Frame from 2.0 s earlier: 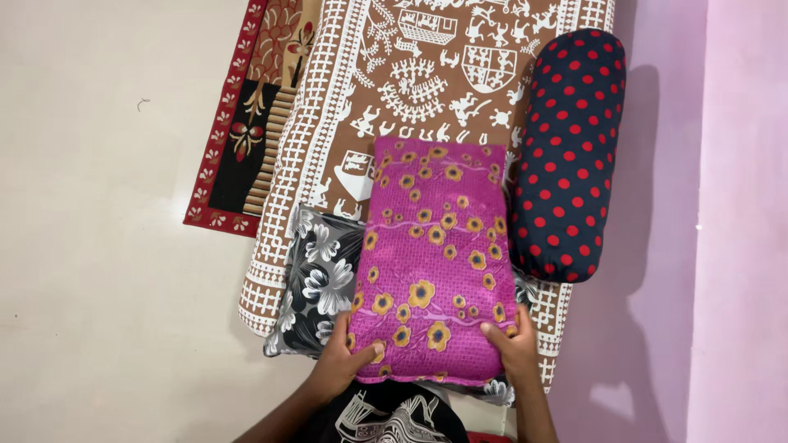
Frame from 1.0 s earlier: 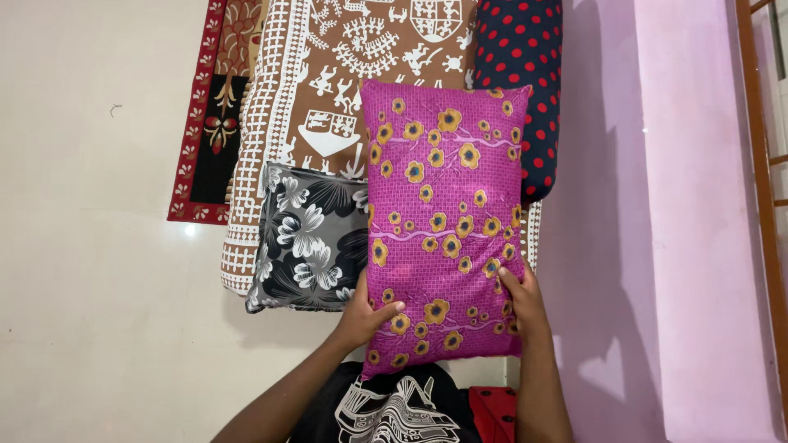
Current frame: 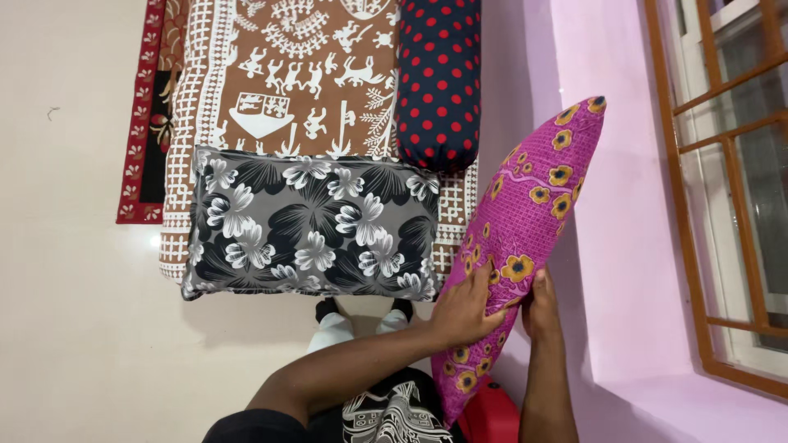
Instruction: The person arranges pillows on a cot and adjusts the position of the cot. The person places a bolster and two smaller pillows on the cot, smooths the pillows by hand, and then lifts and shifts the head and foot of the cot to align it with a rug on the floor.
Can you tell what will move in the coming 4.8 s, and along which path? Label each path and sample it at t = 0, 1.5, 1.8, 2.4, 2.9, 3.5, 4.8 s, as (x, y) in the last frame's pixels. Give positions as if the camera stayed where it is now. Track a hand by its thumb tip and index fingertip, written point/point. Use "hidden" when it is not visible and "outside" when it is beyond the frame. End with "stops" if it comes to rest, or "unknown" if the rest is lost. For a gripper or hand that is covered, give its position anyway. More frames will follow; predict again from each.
pink floral pillow: (517, 246) (529, 239) (512, 192) (494, 233) (511, 219) (489, 249) (508, 224)
navy bolster with red dots: (440, 62) (457, 31) (469, 20) (446, 32) stops
left hand: (506, 312)/(488, 262) (447, 95)/(454, 73) (464, 80)/(474, 58) (432, 127)/(433, 104) (440, 136)/(436, 120) (452, 215)/(439, 206) (448, 213)/(445, 203)
right hand: (540, 270)/(526, 246) (546, 237)/(563, 221) (527, 204)/(546, 182) (528, 232)/(533, 221) (544, 218)/(560, 205) (531, 239)/(531, 234) (543, 226)/(552, 214)

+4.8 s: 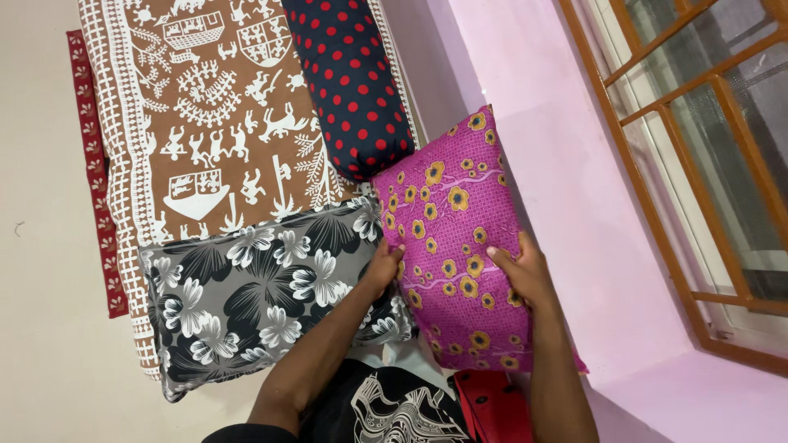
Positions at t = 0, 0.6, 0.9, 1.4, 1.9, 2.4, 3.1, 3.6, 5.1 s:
pink floral pillow: (462, 246) (452, 248) (443, 221) (449, 218) (454, 217) (436, 235) (431, 240) (429, 241) (439, 230)
navy bolster with red dots: (347, 71) (353, 78) (352, 55) (337, 66) (343, 64) (347, 65) (355, 64) (348, 63) (348, 63)
left hand: (402, 246)/(399, 234) (379, 163)/(368, 117) (350, 80)/(350, 74) (346, 129)/(349, 123) (343, 115)/(339, 109) (351, 122)/(346, 116) (377, 116)/(367, 111) (396, 222)/(368, 190) (415, 337)/(406, 305)
right hand: (489, 249)/(500, 228) (477, 240)/(484, 222) (483, 213)/(485, 201) (481, 201)/(483, 196) (472, 206)/(486, 182) (473, 211)/(476, 199) (468, 213)/(473, 210) (470, 227)/(506, 225) (399, 279)/(406, 243)

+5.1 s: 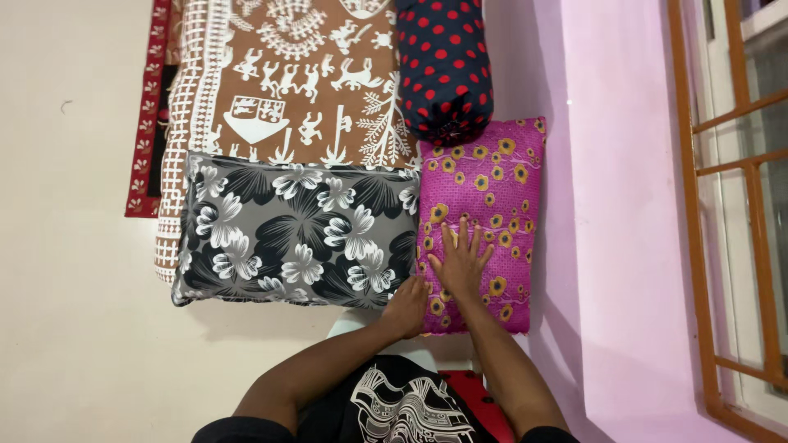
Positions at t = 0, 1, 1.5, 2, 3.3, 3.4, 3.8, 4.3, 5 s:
navy bolster with red dots: (443, 47) (443, 47) (443, 47) (441, 11) (458, 9) (459, 6) (446, 14) stops
left hand: (426, 316)/(425, 283) (246, 269)/(247, 251) (350, 178)/(347, 168) (440, 83)/(421, 57) (435, 86)/(413, 79) (426, 93)/(407, 87) (314, 167)/(311, 155) (287, 266)/(282, 241) (241, 300)/(243, 287)
right hand: (428, 256)/(446, 224) (415, 280)/(420, 256) (483, 111)/(504, 111) (457, 73)/(469, 62) (460, 79)/(488, 65) (465, 79)/(497, 63) (461, 197)/(487, 180) (421, 247)/(444, 217) (372, 312)/(391, 284)

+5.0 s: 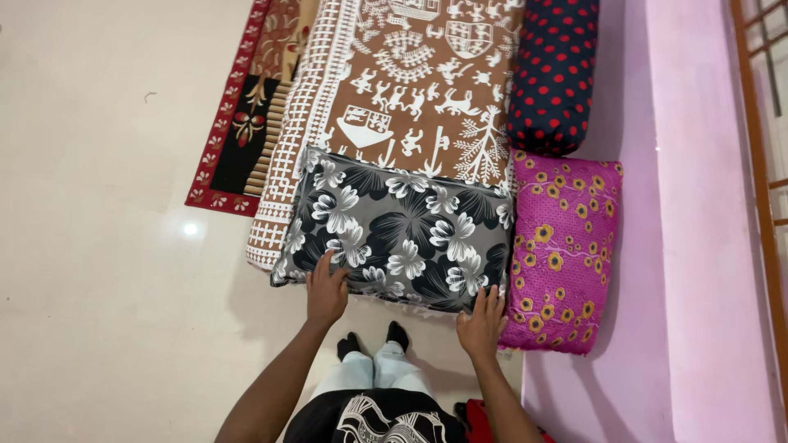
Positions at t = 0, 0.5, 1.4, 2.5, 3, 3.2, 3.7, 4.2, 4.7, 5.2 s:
left hand: (343, 285)/(347, 273) (258, 300)/(263, 303) (265, 278)/(254, 265) (259, 245)/(270, 237) (202, 192)/(205, 199) (209, 153)/(211, 169) (237, 81)/(239, 87) (292, 77)/(318, 82) (273, 118)/(290, 133) (260, 120)/(271, 137)
right hand: (462, 314)/(483, 289) (348, 260)/(380, 233) (349, 262)/(385, 236) (351, 260)/(387, 235) (344, 257)/(381, 230) (344, 257)/(380, 233) (258, 123)/(278, 120) (284, 116)/(306, 111) (264, 153)/(291, 155) (244, 191)/(256, 198)

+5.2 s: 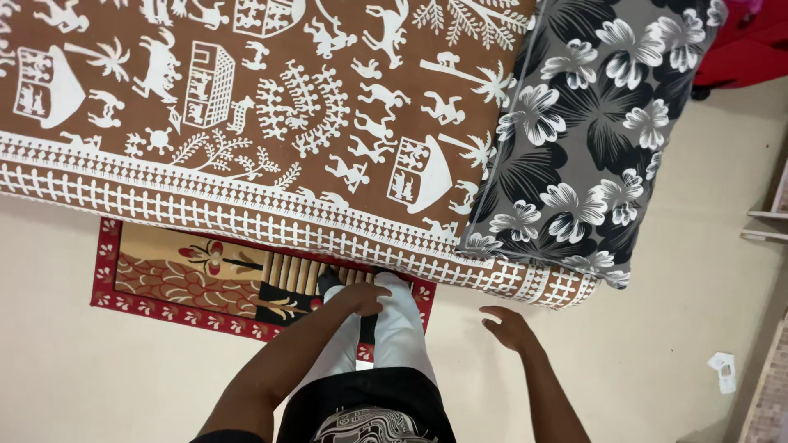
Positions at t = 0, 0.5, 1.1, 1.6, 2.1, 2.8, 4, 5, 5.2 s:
cot with brown and white patterned sheet: (234, 55) (234, 55) (234, 55) (234, 55) (234, 55) (234, 55) outside outside outside
left hand: (379, 309)/(391, 294) (399, 282)/(406, 265) (291, 274)/(295, 277) (188, 314)/(198, 310) (47, 317)/(67, 314) outside outside outside outside
right hand: (480, 323)/(478, 309) (535, 304)/(533, 307) (545, 311)/(521, 290) (366, 250)/(355, 246) (292, 242)/(287, 241) (187, 227)/(188, 220) (55, 206)/(66, 204) outside outside

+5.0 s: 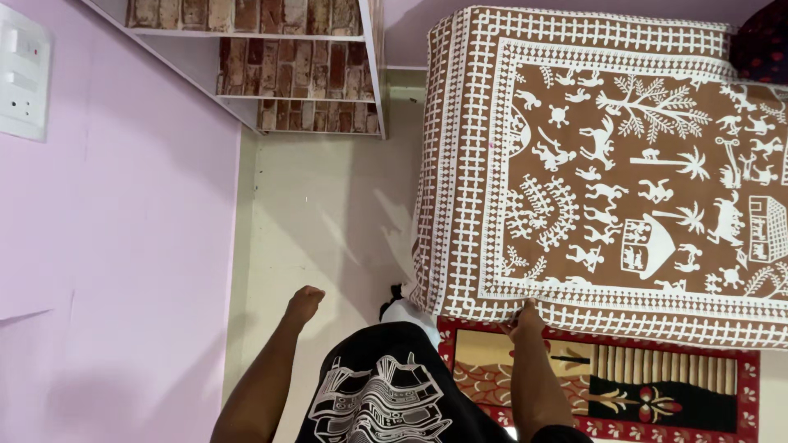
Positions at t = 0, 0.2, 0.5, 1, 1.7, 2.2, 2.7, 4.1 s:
cot with brown and white patterned sheet: (739, 197) (731, 192) (736, 170) (772, 173) (781, 149) (787, 149) outside (776, 162)
left hand: (327, 294)/(323, 296) (329, 273)/(329, 275) (349, 222)/(348, 225) (387, 125)/(389, 131) (435, 53)/(433, 65) (442, 36)/(437, 41) (439, 12)/(425, 29) (437, 46)/(445, 36)
right hand: (532, 297)/(521, 303) (531, 294)/(517, 309) (542, 285)/(525, 297) (521, 285)/(524, 309) (480, 158)/(512, 172) stops

